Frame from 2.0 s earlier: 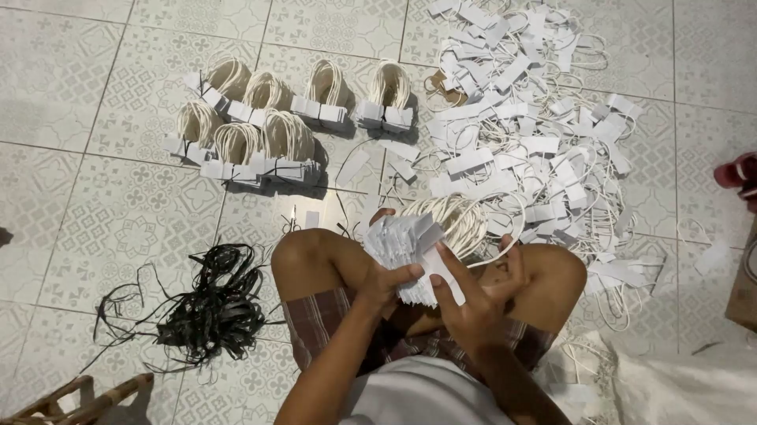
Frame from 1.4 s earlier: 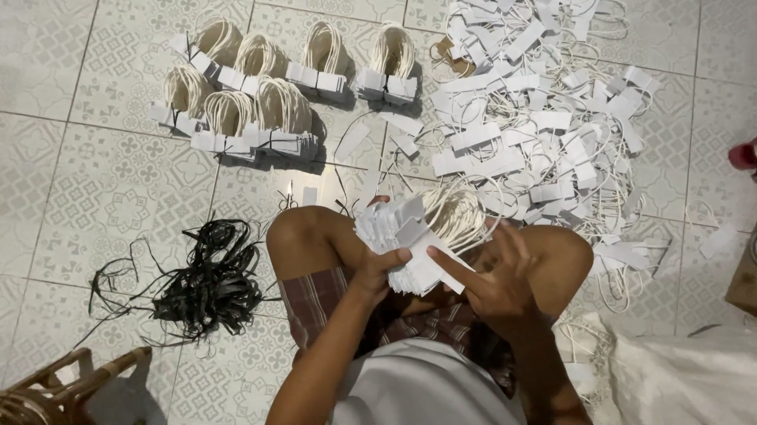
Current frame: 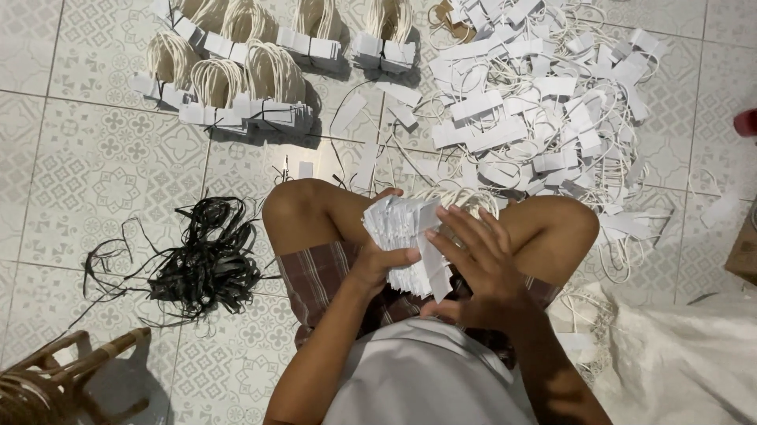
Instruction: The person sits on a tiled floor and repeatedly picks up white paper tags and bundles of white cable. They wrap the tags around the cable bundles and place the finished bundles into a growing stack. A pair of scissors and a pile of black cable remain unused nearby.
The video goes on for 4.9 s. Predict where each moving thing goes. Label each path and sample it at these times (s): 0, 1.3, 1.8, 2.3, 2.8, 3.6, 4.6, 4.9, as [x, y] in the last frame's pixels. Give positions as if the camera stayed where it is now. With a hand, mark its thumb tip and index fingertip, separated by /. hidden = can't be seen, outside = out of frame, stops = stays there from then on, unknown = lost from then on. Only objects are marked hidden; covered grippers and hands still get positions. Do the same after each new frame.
thick bundle of white cord loops with paper tags: [416, 236] [411, 243] [407, 244] [412, 251] [412, 250] [417, 259] [410, 249] [407, 242]
left hand: [421, 249]/[415, 201] [425, 268]/[421, 204] [423, 260]/[422, 210] [430, 261]/[426, 206] [424, 266]/[422, 205] [401, 243]/[414, 238] [400, 223]/[407, 210] [394, 215]/[399, 200]
right hand: [415, 321]/[427, 233] [416, 319]/[417, 243] [411, 313]/[425, 223] [405, 311]/[399, 231] [400, 309]/[395, 241] [408, 317]/[402, 242] [395, 301]/[401, 231] [402, 304]/[408, 227]

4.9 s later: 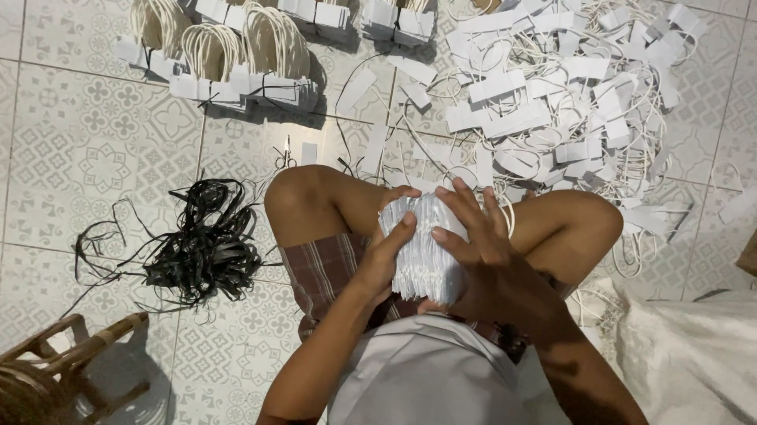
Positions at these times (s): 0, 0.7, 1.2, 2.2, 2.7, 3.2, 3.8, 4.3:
thick bundle of white cord loops with paper tags: [427, 246] [414, 242] [403, 233] [442, 165] [433, 137] [436, 131] [418, 151] [432, 205]
single white cord loop with paper tag: hidden hidden hidden hidden hidden [505, 86] [532, 116] [449, 211]
left hand: [411, 215]/[416, 196] [426, 260]/[407, 194] [415, 236]/[394, 190] [445, 172]/[431, 120] [430, 129]/[418, 102] [437, 129]/[423, 111] [412, 153]/[415, 140] [436, 224]/[406, 165]
right hand: [421, 314]/[432, 235] [420, 352]/[406, 233] [406, 281]/[416, 218] [437, 199]/[451, 159] [471, 124]/[471, 99] [484, 115]/[484, 91] [530, 118]/[550, 121] [446, 215]/[450, 202]

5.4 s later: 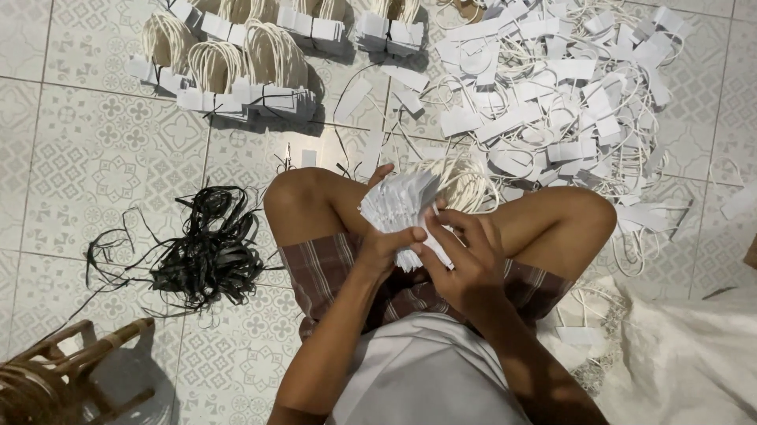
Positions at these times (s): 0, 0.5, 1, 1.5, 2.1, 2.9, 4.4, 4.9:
thick bundle of white cord loops with paper tags: [416, 213] [419, 195] [403, 139] stops
single white cord loop with paper tag: [442, 227] [437, 208] hidden hidden hidden hidden hidden hidden
small bunch of white cord loops with paper tags: hidden hidden hidden hidden [555, 64] [479, 66] [486, 69] [490, 76]
left hand: [435, 237]/[395, 168] [422, 201]/[392, 159] [406, 135]/[382, 111] [402, 139]/[382, 114] [407, 135]/[387, 115] [403, 135]/[383, 116] [403, 137]/[385, 118] [404, 133]/[386, 122]
right hand: [413, 239]/[422, 215] [431, 229]/[437, 202] [521, 95]/[524, 89] [509, 100]/[512, 97] [545, 56]/[544, 51] [457, 81]/[457, 78] [490, 82]/[502, 78] [513, 58]/[514, 75]

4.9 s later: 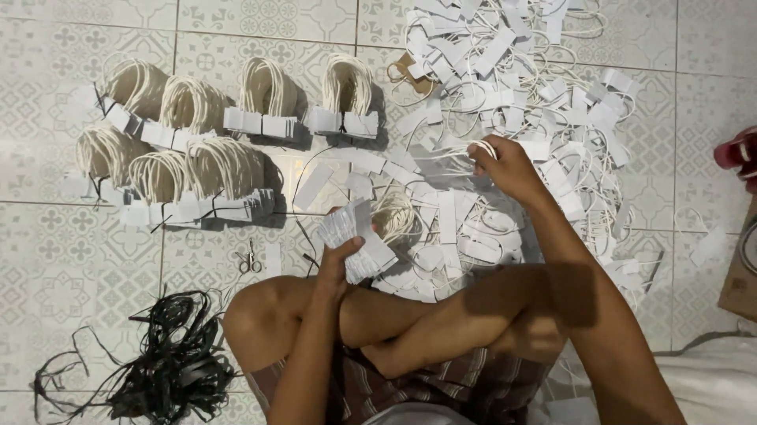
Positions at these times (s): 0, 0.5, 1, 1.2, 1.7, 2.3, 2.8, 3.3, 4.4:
thick bundle of white cord loops with paper tags: [368, 235] [347, 229] [348, 230] [349, 233] [350, 234] [355, 236] stops
small bunch of white cord loops with paper tags: [450, 164] [452, 221] [458, 225] [453, 228] [447, 220] [444, 221] [448, 218] [462, 229] [452, 267]
left hand: [367, 233]/[350, 210] [331, 231]/[337, 217] [333, 234]/[340, 218] [338, 233]/[340, 215] [346, 236]/[342, 215] [351, 238]/[343, 215] [350, 238]/[344, 215] [343, 238]/[342, 217] [349, 243]/[340, 219]
right hand: [470, 148]/[474, 162] [481, 180]/[489, 198] [458, 203]/[475, 189] [458, 205]/[471, 169] [422, 243]/[434, 213] [417, 243]/[433, 215] [430, 243]/[433, 202] [475, 226]/[500, 190] [474, 238]/[454, 248]

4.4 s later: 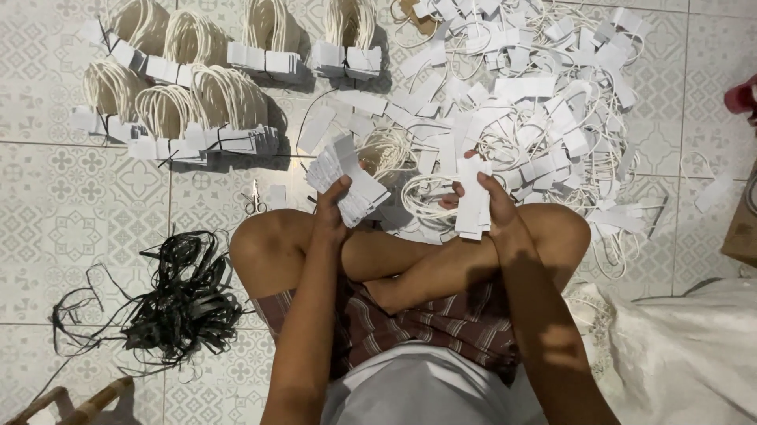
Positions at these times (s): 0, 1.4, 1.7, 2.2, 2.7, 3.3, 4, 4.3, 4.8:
thick bundle of white cord loops with paper tags: [360, 176] [366, 187] [364, 184] [363, 182] [356, 178] [370, 185] [374, 191] stops
small bunch of white cord loops with paper tags: [455, 198] [393, 173] [390, 169] hidden hidden hidden hidden hidden hidden
left hand: [354, 176]/[345, 158] [386, 192]/[350, 156] [381, 187]/[348, 153] [379, 188]/[348, 155] [379, 186]/[339, 157] [385, 190]/[347, 160] [353, 165]/[360, 157] [359, 165]/[368, 153] [386, 194]/[376, 161]
right hand: [478, 167]/[457, 180] [375, 192]/[391, 149] [374, 182]/[389, 147] [364, 178]/[390, 142] [374, 173]/[375, 170] [382, 182]/[398, 154] [375, 176]/[387, 146] [368, 182]/[378, 144] [378, 173]/[379, 149]

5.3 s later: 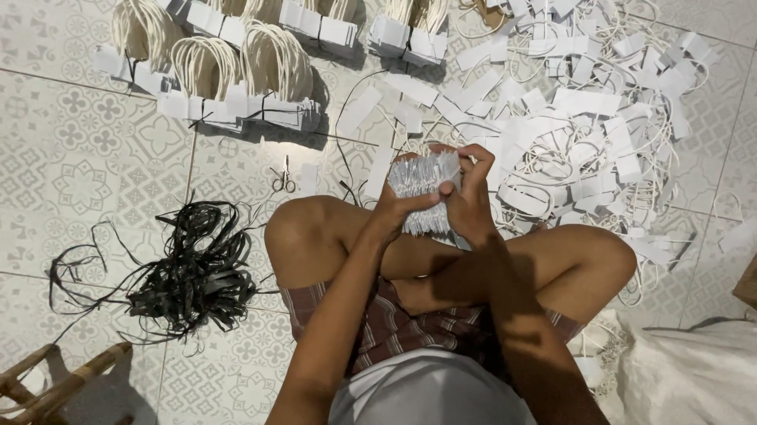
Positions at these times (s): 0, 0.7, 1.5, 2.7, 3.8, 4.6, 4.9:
thick bundle of white cord loops with paper tags: [425, 189] [413, 179] [420, 185] [416, 185] [419, 181] [438, 174] [428, 166]
left hand: [447, 196]/[427, 156] [427, 179]/[406, 154] [429, 192]/[399, 144] [422, 181]/[397, 141] [368, 152]/[370, 161] [415, 163]/[389, 139] [430, 162]/[382, 150]
right hand: [443, 186]/[456, 152] [423, 184]/[431, 177] [432, 201]/[438, 192] [424, 199]/[435, 186] [415, 204]/[424, 186] [407, 204]/[422, 178] [393, 217]/[411, 195]

